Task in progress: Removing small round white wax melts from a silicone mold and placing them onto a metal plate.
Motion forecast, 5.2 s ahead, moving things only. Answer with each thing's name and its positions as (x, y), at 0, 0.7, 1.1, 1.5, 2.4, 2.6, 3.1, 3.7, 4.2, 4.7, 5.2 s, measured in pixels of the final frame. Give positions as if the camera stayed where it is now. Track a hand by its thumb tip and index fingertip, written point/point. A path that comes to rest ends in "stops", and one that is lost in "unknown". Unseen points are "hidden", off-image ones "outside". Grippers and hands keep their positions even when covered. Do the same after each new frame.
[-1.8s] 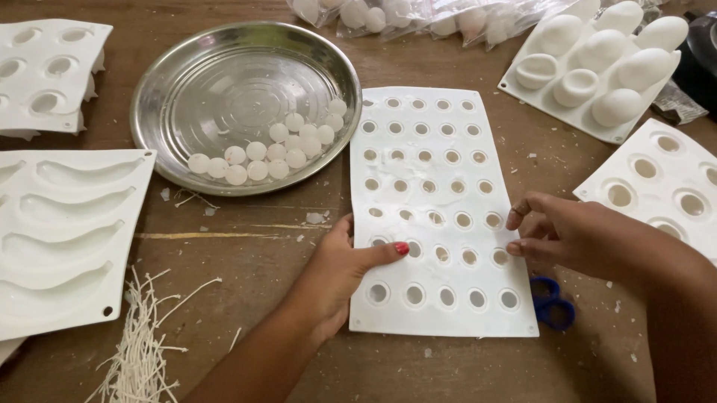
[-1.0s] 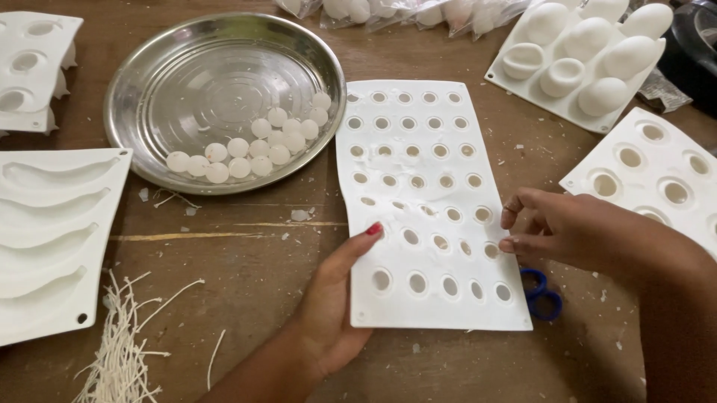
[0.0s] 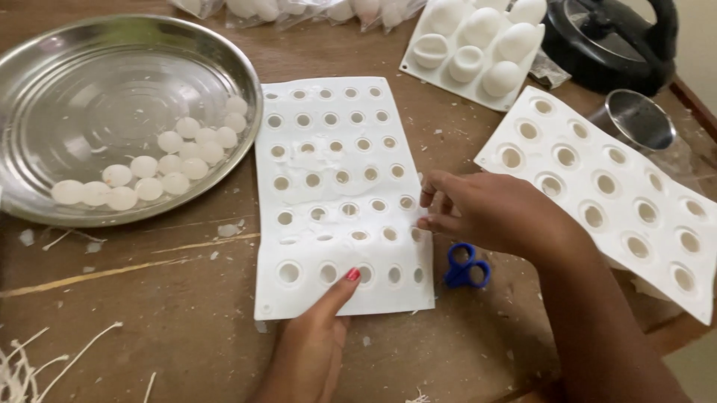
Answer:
white silicone mold with small round cavities: (341, 196) (347, 197) (338, 199) (323, 205) (324, 205) (318, 204) (318, 207) (322, 212) (321, 208) (320, 210) (317, 213)
small round white wax melt: hidden hidden hidden hidden (331, 236) (320, 243) (319, 247) (322, 253) (318, 251) (317, 256) (307, 255)
left hand: (354, 273)/(328, 255) (347, 261)/(326, 244) (332, 260)/(341, 243) (331, 258)/(335, 234) (314, 246)/(319, 235) (315, 241)/(320, 234) (299, 237)/(307, 244) (308, 242)/(312, 234) (306, 233)/(307, 248) (293, 240)/(308, 236) (293, 237)/(293, 229)
right hand: (416, 226)/(430, 206) (386, 265)/(399, 225) (372, 268)/(389, 212) (353, 277)/(365, 231) (342, 264)/(365, 230) (341, 266)/(356, 233) (341, 269)/(356, 234) (345, 271)/(356, 240) (349, 267)/(351, 242) (347, 265)/(353, 244) (337, 278)/(340, 247)

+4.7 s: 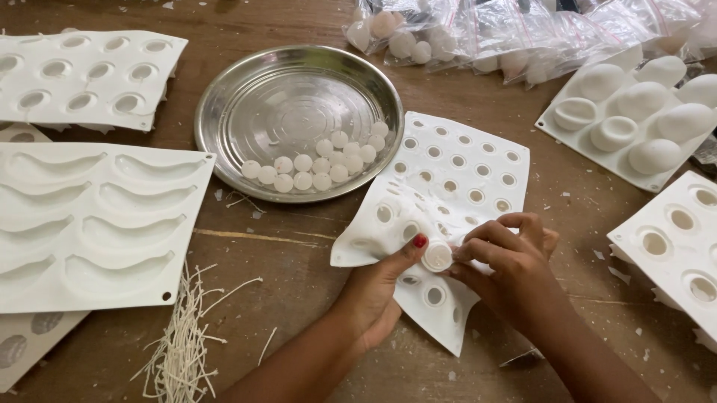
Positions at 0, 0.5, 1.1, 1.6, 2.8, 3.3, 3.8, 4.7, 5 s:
white silicone mold with small round cavities: (439, 222) (438, 223) (443, 224) (439, 224) (426, 236) (431, 230) (444, 229) (445, 220) (451, 223)
small round white wax melt: (437, 256) (434, 251) (454, 251) (514, 231) (364, 130) (358, 129) stops
left hand: (421, 238)/(417, 242) (422, 235)/(407, 232) (428, 243)/(408, 250) (419, 233)/(412, 240) (370, 231)/(344, 229) (373, 230)/(344, 228) (383, 231)/(355, 207) (453, 370)/(433, 365) (437, 325)/(426, 306)
right hand: (449, 277)/(460, 259) (441, 283)/(450, 258) (451, 272)/(456, 249) (503, 255)/(513, 219) (366, 132)/(361, 122) (431, 233)/(421, 221) (496, 276)/(496, 264) (503, 275)/(515, 267) (479, 287)/(484, 257)

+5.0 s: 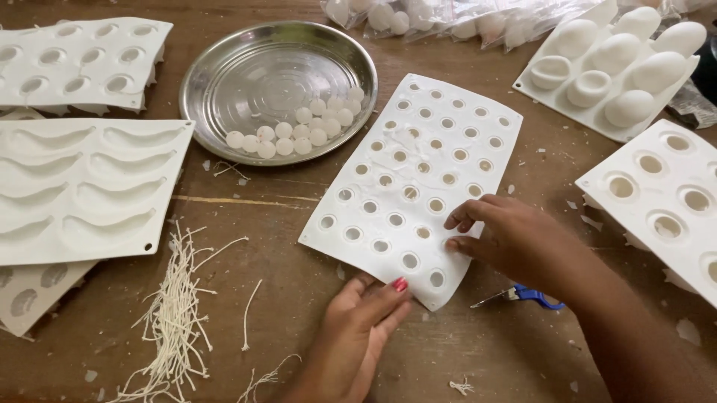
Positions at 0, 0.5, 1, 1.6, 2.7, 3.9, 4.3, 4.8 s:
white silicone mold with small round cavities: (417, 188) (420, 188) (420, 183) (412, 178) (410, 187) (403, 186) (412, 189) (400, 197)
small round white wax melt: hidden hidden hidden (426, 212) (414, 225) (406, 221) (440, 213) (369, 125)
left hand: (397, 279)/(396, 268) (415, 237)/(416, 239) (414, 224)/(418, 231) (406, 213)/(415, 221) (398, 212)/(413, 226) (389, 207)/(403, 218) (393, 226)/(408, 237) (405, 226)/(426, 237)
right hand: (446, 248)/(454, 222) (429, 257)/(436, 217) (424, 244)/(441, 206) (429, 240)/(449, 216) (426, 248)/(428, 232) (422, 252)/(419, 210) (452, 216)/(449, 216) (381, 131)/(395, 114)

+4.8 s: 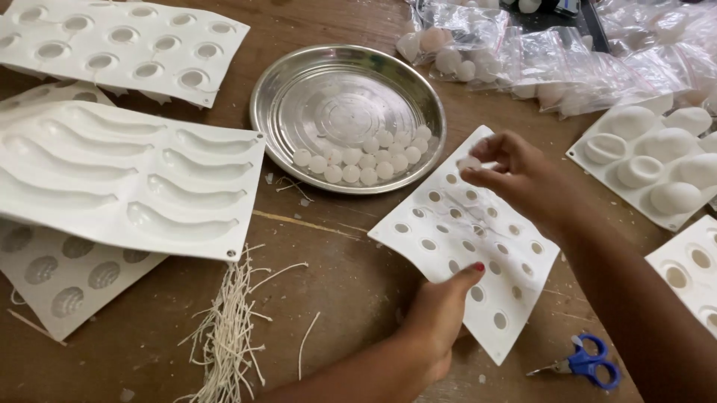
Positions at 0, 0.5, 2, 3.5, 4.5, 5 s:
white silicone mold with small round cavities: (470, 237) (485, 235) (478, 217) stops
small round white wax melt: (468, 167) (361, 141) (350, 144) stops
left hand: (478, 269)/(488, 281) (488, 271)/(496, 293) (480, 261)/(468, 277) (479, 256)/(467, 243) (485, 254)/(473, 269) (473, 248)/(461, 258)
right hand: (466, 172)/(472, 155) (357, 143)/(353, 137) (484, 291)/(502, 264) (497, 288)/(497, 271) (481, 287)/(505, 269) (488, 285)/(497, 264)

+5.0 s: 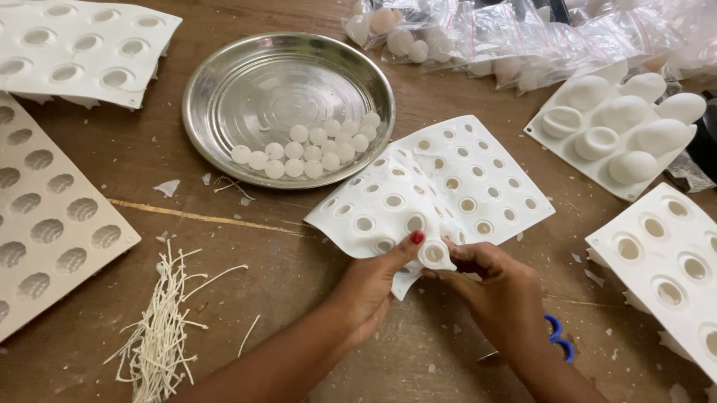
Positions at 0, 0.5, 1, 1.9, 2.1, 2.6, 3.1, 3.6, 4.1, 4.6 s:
white silicone mold with small round cavities: (428, 199) (427, 199) (425, 200) (425, 199) (424, 202) (426, 206) (419, 206) (426, 208) (415, 206) (433, 208)
small round white wax melt: (434, 254) (433, 257) (438, 259) (427, 258) (428, 263) (429, 264) (425, 266) (441, 265) (490, 207) (277, 124)
left hand: (419, 238)/(416, 247) (418, 237)/(418, 241) (425, 243)/(427, 249) (409, 239)/(415, 238) (410, 241)/(419, 244) (414, 244)/(418, 244) (413, 248)/(411, 245) (416, 250)/(418, 250) (423, 248)/(421, 260) (436, 252)/(441, 264)
right hand: (439, 274)/(449, 252) (430, 276)/(450, 254) (442, 282)/(459, 268) (445, 271)/(441, 255) (446, 275)/(438, 258) (437, 284)/(432, 265) (423, 299)/(442, 256) (445, 267)/(436, 268) (493, 211)/(486, 198) (270, 136)/(275, 119)

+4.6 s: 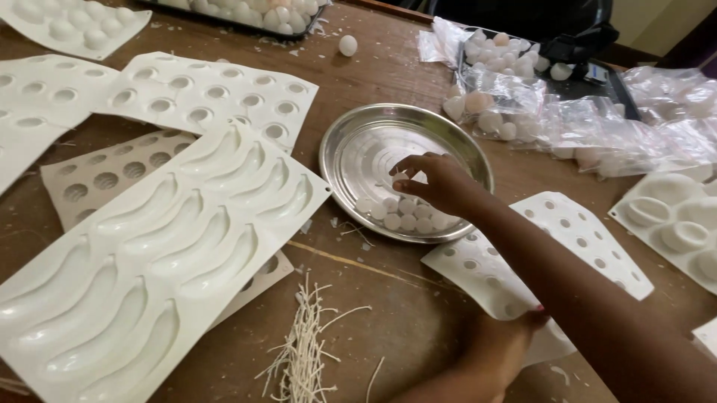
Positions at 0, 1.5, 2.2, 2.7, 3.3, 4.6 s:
white silicone mold with small round cavities: (538, 269) (531, 278) (552, 289) (547, 294) (551, 303) (553, 298)
left hand: (546, 311)/(540, 323) (603, 394)/outside (494, 298)/(478, 280) (499, 277)/(477, 274) (500, 283)/(493, 293) (503, 277)/(493, 312)
right hand: (394, 188)/(395, 174) (609, 297)/(625, 290) (613, 295)/(624, 288) (598, 305)/(605, 287) (511, 316)/(526, 279) (516, 312)/(537, 298)

